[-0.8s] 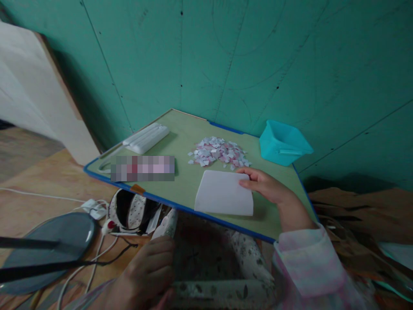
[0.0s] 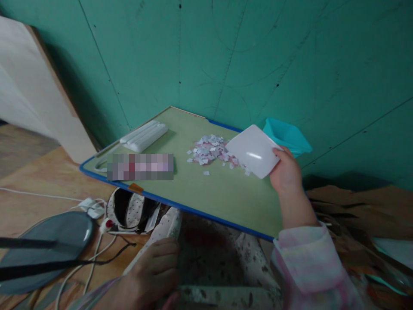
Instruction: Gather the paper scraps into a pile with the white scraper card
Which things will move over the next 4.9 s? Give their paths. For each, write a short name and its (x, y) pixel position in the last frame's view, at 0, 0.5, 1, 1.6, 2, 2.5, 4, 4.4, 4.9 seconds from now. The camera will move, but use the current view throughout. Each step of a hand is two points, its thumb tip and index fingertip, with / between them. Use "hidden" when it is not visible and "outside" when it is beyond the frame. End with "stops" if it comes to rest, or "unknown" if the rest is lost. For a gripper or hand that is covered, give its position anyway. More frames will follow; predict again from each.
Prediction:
white scraper card: (254, 152) (257, 162) (252, 164) (247, 168) (245, 167) (245, 161) (245, 171) stops
left hand: (169, 288)/(166, 304) (173, 292)/(167, 306) (174, 292)/(168, 307) (178, 289)/(175, 303) (180, 288)/(175, 304) (179, 290)/(174, 304) (195, 308)/(184, 302) outside/(187, 295) outside/(183, 300)
right hand: (269, 148)/(270, 147) (272, 153)/(271, 153) (268, 154)/(267, 154) (260, 158)/(260, 157) (259, 157)/(259, 156) (257, 154)/(258, 154) (258, 160)/(258, 159) stops

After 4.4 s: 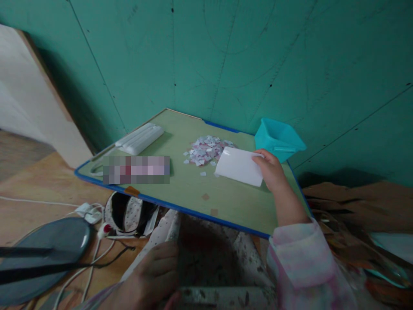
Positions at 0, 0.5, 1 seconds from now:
left hand: outside/(185, 294) outside/(180, 300) (175, 288)/(172, 302)

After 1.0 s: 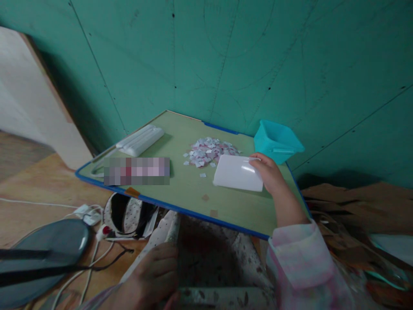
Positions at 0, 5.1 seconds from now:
white scraper card: (238, 173) (237, 186)
left hand: (176, 289)/(172, 303) (145, 306)/(158, 300)
right hand: (249, 162)/(249, 161) (254, 184)/(251, 183)

